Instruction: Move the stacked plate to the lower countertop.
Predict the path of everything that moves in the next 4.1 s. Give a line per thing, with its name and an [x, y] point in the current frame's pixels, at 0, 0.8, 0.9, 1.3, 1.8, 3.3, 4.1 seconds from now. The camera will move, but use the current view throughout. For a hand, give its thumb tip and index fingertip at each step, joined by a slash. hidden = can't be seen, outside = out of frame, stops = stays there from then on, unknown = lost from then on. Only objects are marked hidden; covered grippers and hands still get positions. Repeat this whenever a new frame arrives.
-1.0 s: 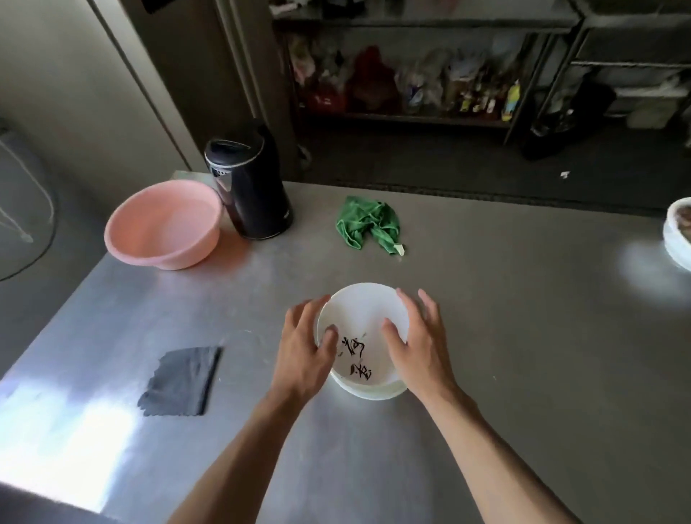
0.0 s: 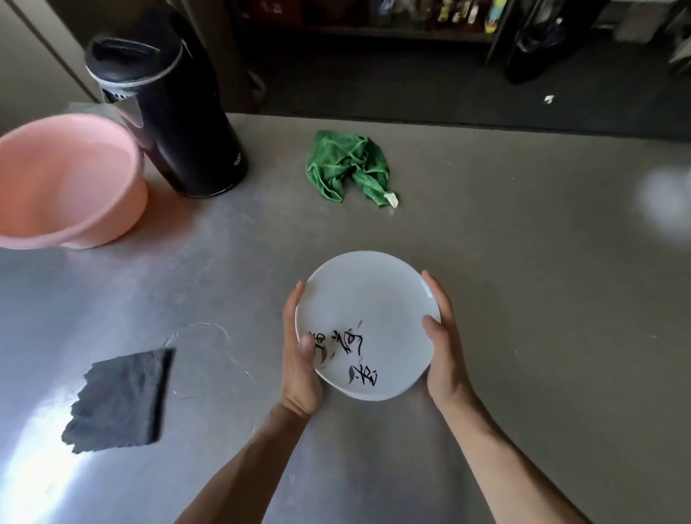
stack of white plates with black calligraphy: [367, 324] [352, 314] [351, 315] [341, 417] outside outside [434, 425]
left hand: [326, 322]/[306, 279] [306, 305]/[291, 259] [300, 305]/[289, 258] [244, 428]/[240, 335] outside outside [405, 422]/[400, 402]
right hand: [420, 317]/[423, 272] [410, 321]/[416, 264] [412, 323]/[419, 263] [425, 433]/[430, 335] outside outside/[452, 497] [460, 423]/[460, 399]

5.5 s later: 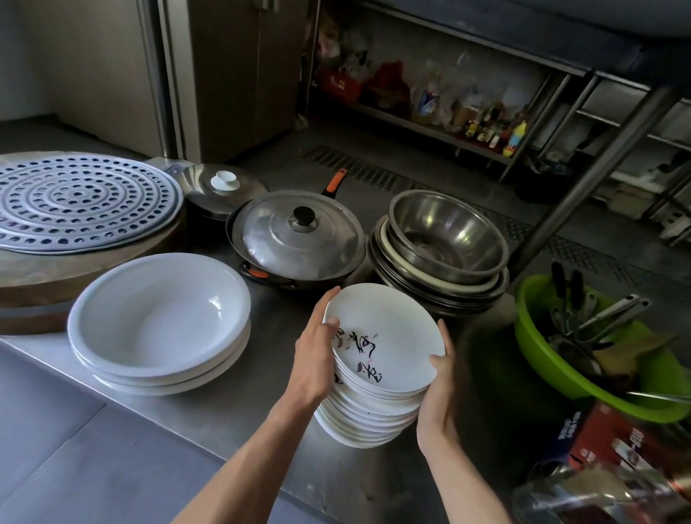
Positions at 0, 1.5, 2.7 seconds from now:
left hand: [331, 317]/[340, 286] [322, 320]/[330, 290] [338, 330]/[334, 302]
right hand: [431, 356]/[437, 318] [424, 356]/[426, 320] [411, 346]/[423, 316]

